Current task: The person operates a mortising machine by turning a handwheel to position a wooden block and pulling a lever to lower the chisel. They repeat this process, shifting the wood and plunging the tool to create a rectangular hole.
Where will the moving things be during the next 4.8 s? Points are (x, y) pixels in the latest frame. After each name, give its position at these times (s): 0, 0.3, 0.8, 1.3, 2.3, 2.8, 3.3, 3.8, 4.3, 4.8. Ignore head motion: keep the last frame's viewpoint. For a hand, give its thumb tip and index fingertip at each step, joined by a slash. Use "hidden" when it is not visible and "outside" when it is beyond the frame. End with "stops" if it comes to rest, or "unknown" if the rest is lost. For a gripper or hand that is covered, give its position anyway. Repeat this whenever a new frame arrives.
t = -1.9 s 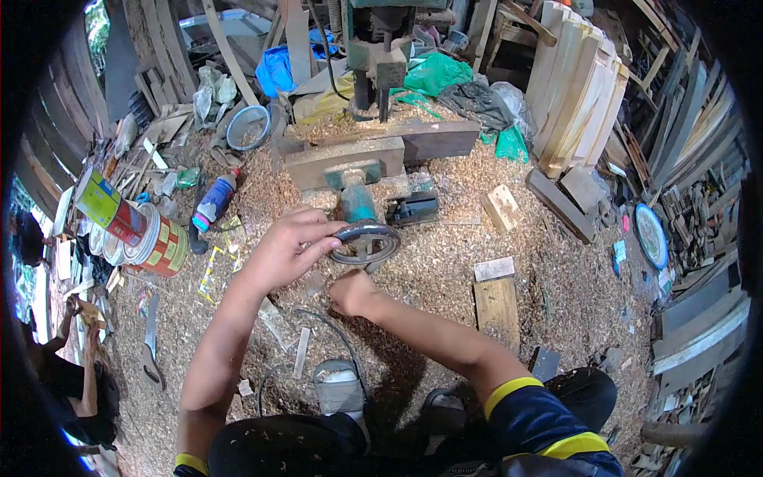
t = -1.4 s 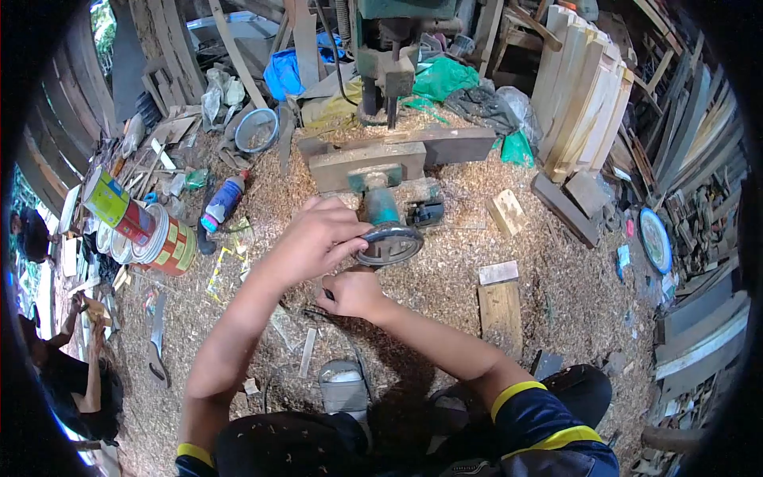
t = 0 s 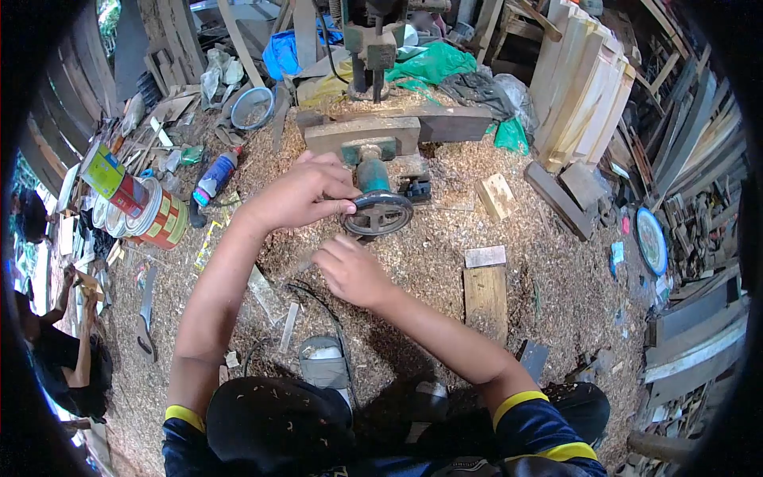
black metal handwheel: (377, 215) (382, 219) (383, 215) (385, 212) (393, 209) (397, 203) (393, 197) (390, 191) (384, 193) (378, 193)
grey mortiser motor head with chisel: (377, 12) (377, 12) (377, 12) (377, 12) (377, 12) (377, 12) outside outside outside outside
right hand: (323, 271)/(319, 262) (346, 269)/(338, 262) (347, 260)/(342, 255) (377, 247)/(373, 244) (456, 166)/(450, 160) unknown

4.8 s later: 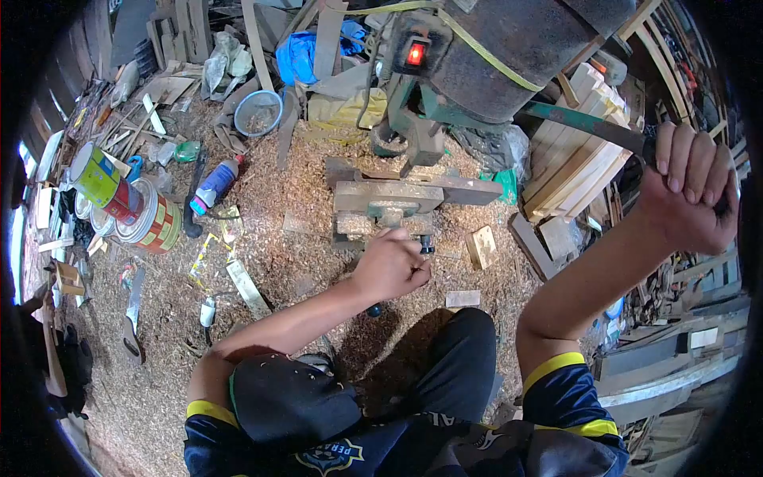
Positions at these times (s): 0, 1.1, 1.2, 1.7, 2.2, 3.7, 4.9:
grey mortiser motor head with chisel: (507, 54) (495, 62) (486, 78) stops
right hand: (732, 185)/(715, 207) (656, 4)/outside (623, 77)/(600, 66) (423, 248)/(428, 250) (434, 247)/(413, 248) (428, 244)/(433, 246) (427, 243)/(427, 248)

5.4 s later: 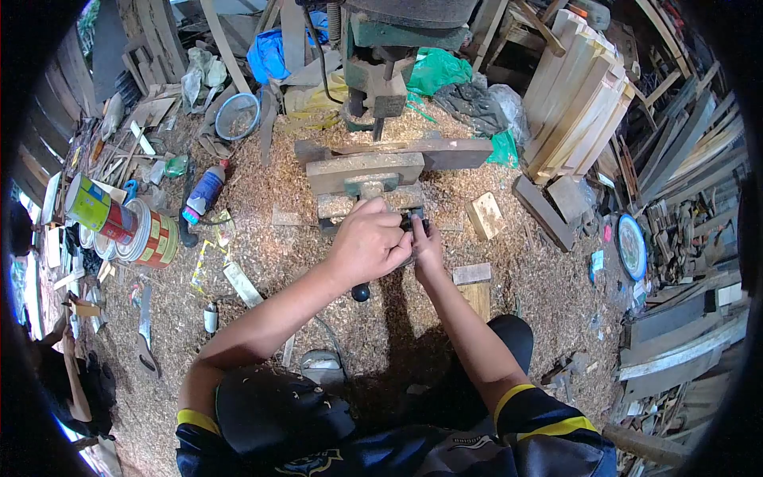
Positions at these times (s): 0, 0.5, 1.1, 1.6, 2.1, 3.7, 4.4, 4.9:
long green feed lever with black grip: hidden hidden hidden hidden hidden outside (567, 27) (564, 32)
grey mortiser motor head with chisel: (412, 14) (412, 14) (412, 14) (412, 14) (412, 14) outside (350, 19) (351, 46)

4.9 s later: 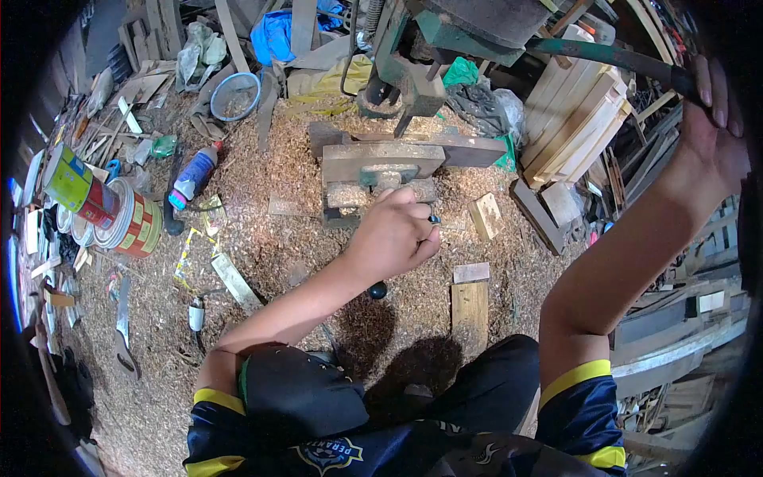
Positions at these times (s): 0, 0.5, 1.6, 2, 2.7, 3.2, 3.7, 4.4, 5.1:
black metal handwheel: (409, 244) (408, 242) (409, 249) (410, 259) stops
grey mortiser motor head with chisel: (479, 19) (471, 2) outside (486, 24) stops

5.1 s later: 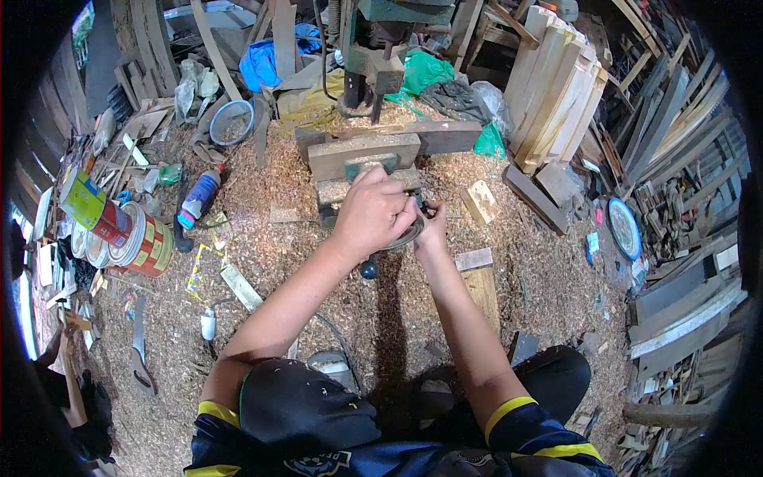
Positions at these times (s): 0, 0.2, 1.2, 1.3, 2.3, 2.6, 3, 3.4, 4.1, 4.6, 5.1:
long green feed lever with black grip: hidden hidden outside outside outside outside outside (521, 34) (498, 94) (458, 157) (434, 171)
grey mortiser motor head with chisel: (405, 7) (405, 7) outside hidden hidden outside outside outside outside (441, 18) (429, 46)

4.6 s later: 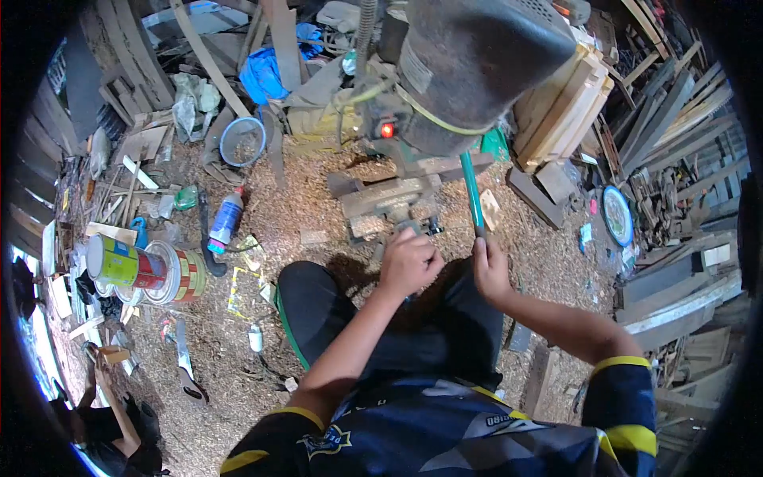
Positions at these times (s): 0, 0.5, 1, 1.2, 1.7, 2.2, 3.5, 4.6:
long green feed lever with black grip: (475, 203) (449, 198) (446, 187) (445, 182) (468, 192) (597, 253) (638, 166) (633, 169)
grey mortiser motor head with chisel: (471, 74) (448, 81) (433, 65) (424, 57) (425, 46) (589, 169) (583, 145) (579, 153)
left hand: (439, 253)/(427, 260) (436, 252)/(425, 259) (437, 255)/(428, 261) (437, 256)/(428, 262) (438, 258)/(430, 261) (438, 257)/(426, 262) (355, 275)/(371, 249) (414, 285)/(403, 263)
right hand: (478, 241)/(476, 253) (457, 224)/(461, 217) (448, 220)/(450, 219) (447, 220)/(447, 223) (467, 250)/(480, 235) (629, 252)/(609, 256) (718, 127)/(698, 133) (720, 132)/(698, 135)

